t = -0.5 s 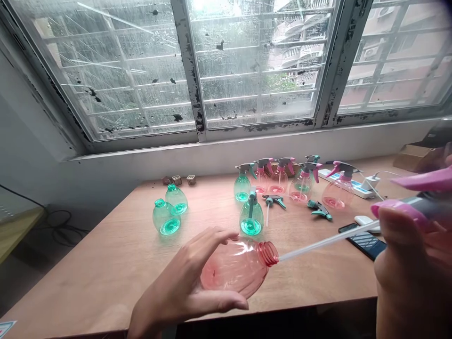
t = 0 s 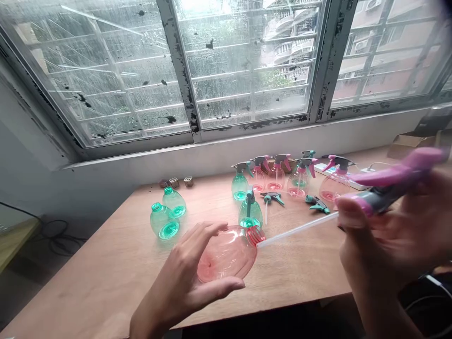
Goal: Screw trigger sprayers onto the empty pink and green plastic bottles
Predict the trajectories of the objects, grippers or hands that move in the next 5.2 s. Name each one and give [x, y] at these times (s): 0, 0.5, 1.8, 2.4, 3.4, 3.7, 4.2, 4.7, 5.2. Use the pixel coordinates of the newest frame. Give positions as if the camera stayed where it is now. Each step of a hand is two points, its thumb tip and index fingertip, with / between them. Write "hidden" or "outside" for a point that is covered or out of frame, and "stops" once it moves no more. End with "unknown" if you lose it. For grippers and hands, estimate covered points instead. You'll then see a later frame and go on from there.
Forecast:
pink translucent plastic bottle: [227, 256] [235, 260] [247, 269] [237, 277] [235, 294] [234, 295] [241, 301] [237, 294] [241, 284]
pink and grey trigger sprayer: hidden [394, 187] [290, 244] [298, 297] [288, 269] [294, 284] [290, 261] [299, 294] [302, 281]
left hand: [240, 284]/[231, 230] [245, 290]/[238, 232] [247, 277]/[231, 245] [207, 246]/[232, 250] [212, 252]/[230, 260] [216, 252]/[229, 264] [217, 252]/[232, 269] [215, 250]/[232, 262] [214, 249]/[239, 255]

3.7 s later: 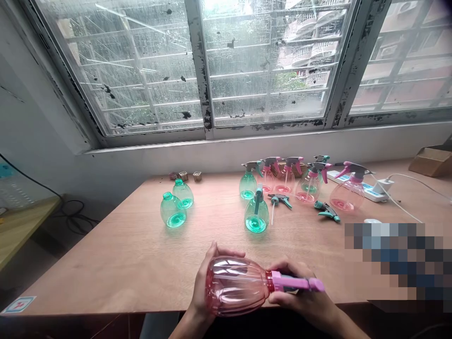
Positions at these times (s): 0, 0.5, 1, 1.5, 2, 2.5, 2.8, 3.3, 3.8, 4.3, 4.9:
pink translucent plastic bottle: [237, 285] [243, 291] [239, 284] [244, 276] [240, 295] [238, 289] [236, 287] [240, 305] [249, 297] [248, 283] [225, 225]
pink and grey trigger sprayer: [297, 283] [295, 261] [302, 293] [305, 282] [300, 290] [304, 320] [300, 305] [308, 298] [308, 276] [293, 284] [218, 200]
left hand: [222, 243]/[234, 256] [223, 242]/[236, 261] [220, 240]/[236, 254] [220, 240]/[244, 249] [219, 240]/[234, 263] [221, 240]/[237, 254] [225, 242]/[231, 259] [213, 249]/[233, 277] [212, 263]/[243, 273] [254, 319]/[252, 254] [225, 235]/[222, 206]
right hand: [266, 299]/[267, 280] [272, 271]/[278, 290] [270, 296]/[271, 290] [272, 285]/[272, 274] [270, 298]/[279, 306] [273, 317]/[266, 282] [264, 305]/[264, 297] [267, 297]/[279, 326] [285, 286]/[272, 262] [273, 287]/[276, 255] [283, 242]/[276, 237]

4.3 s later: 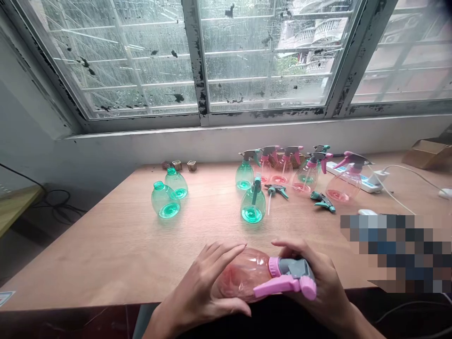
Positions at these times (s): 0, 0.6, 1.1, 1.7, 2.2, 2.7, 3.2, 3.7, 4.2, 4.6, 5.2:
pink translucent plastic bottle: [244, 275] [220, 216] [233, 190] stops
pink and grey trigger sprayer: [292, 277] [213, 190] [231, 166] stops
green translucent plastic bottle: [165, 202] [165, 202] [165, 202] [169, 201] [241, 262] [262, 261] [253, 258] [243, 245] [244, 251] [252, 257] [245, 251]
teal and grey trigger sprayer: [276, 190] [276, 190] [276, 190] [273, 194] [301, 231] [376, 213] [313, 230] [292, 266] [297, 270] [303, 269] [297, 259]
left hand: [250, 311]/[248, 245] [220, 226]/[217, 196] [240, 213]/[227, 176] [177, 206]/[158, 193] [227, 286]/[224, 267] [275, 287]/[252, 241] [268, 285]/[235, 237] [242, 256]/[225, 223] [232, 256]/[224, 225] [249, 279]/[227, 228] [241, 250]/[233, 231]
right hand: [271, 279]/[273, 246] [280, 233]/[273, 228] [280, 199]/[270, 192] [273, 193]/[272, 186] [299, 235]/[291, 218] [345, 219]/[367, 188] [304, 234]/[319, 205] [275, 251]/[270, 244] [277, 263]/[271, 251] [281, 252]/[278, 252] [274, 262]/[273, 248]

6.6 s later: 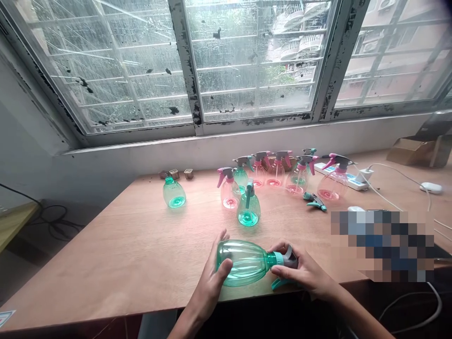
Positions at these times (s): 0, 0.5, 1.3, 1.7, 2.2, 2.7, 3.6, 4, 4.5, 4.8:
green translucent plastic bottle: [242, 263] [251, 268] [212, 232] [203, 219] [205, 223] [204, 228] [200, 230] [201, 231] [196, 236] [196, 231]
teal and grey trigger sprayer: [287, 263] [292, 261] [271, 225] [259, 223] [272, 222] [269, 229] [266, 230] [268, 240] [264, 235] [263, 237]
left hand: [227, 255]/[224, 231] [253, 300]/[237, 241] [184, 250]/[173, 187] [182, 201]/[195, 185] [121, 242]/[178, 175] [154, 214]/[188, 194] [170, 225]/[183, 194] [152, 200]/[197, 189] [157, 247]/[183, 201] [148, 229]/[189, 193]
right hand: [273, 271]/[272, 259] [277, 259]/[276, 255] [254, 232]/[251, 217] [237, 234]/[240, 219] [248, 232]/[250, 216] [243, 242]/[246, 223] [241, 239]/[243, 224] [243, 250]/[243, 236] [241, 250]/[243, 234] [236, 254]/[243, 233]

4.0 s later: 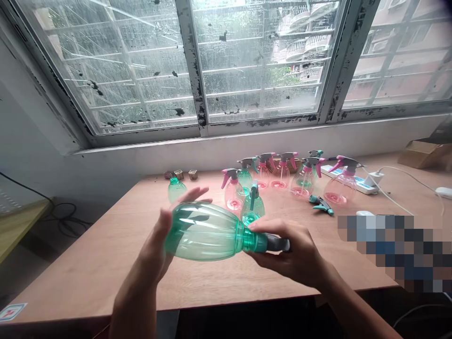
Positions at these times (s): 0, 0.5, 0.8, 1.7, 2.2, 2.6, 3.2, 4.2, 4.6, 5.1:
teal and grey trigger sprayer: [273, 243] [269, 237] [268, 239] [265, 238] [268, 234] [267, 234] [265, 234] stops
left hand: [159, 200]/[202, 190] [164, 247]/[189, 202] [155, 228]/[194, 194] [175, 223]/[195, 209] [184, 219]/[194, 186] [183, 213]/[199, 189] stops
right hand: [247, 253]/[248, 238] [246, 253]/[248, 236] [241, 257]/[248, 235] [240, 252]/[244, 234] [241, 250]/[246, 232] [240, 247]/[246, 230] [239, 249]/[245, 230] stops

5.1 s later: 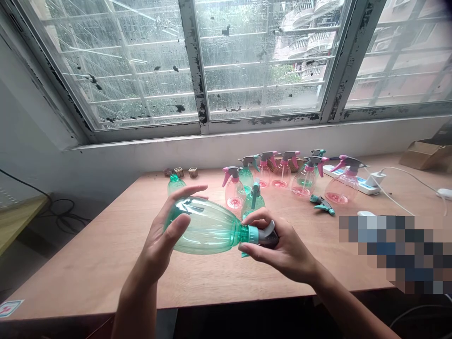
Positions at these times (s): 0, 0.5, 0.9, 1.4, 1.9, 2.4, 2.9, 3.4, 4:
green translucent plastic bottle: [204, 225] [208, 226] [211, 216] [214, 219] [214, 216] [227, 220] stops
teal and grey trigger sprayer: [266, 236] [272, 231] [279, 230] [284, 224] [285, 227] [301, 222] [299, 221] [306, 223] [308, 224]
left hand: [187, 211]/[201, 190] [193, 234]/[197, 191] [183, 228]/[185, 174] [205, 240]/[195, 181] [192, 210]/[206, 194] [222, 258]/[192, 185] [229, 257]/[193, 181] [228, 257]/[201, 184] [225, 257]/[201, 184]
right hand: [240, 252]/[244, 234] [248, 237]/[250, 223] [249, 242]/[257, 222] [256, 234]/[261, 216] [257, 238]/[261, 220] [272, 228]/[274, 214] [269, 229]/[273, 213] [270, 236]/[278, 215] [273, 235]/[278, 216]

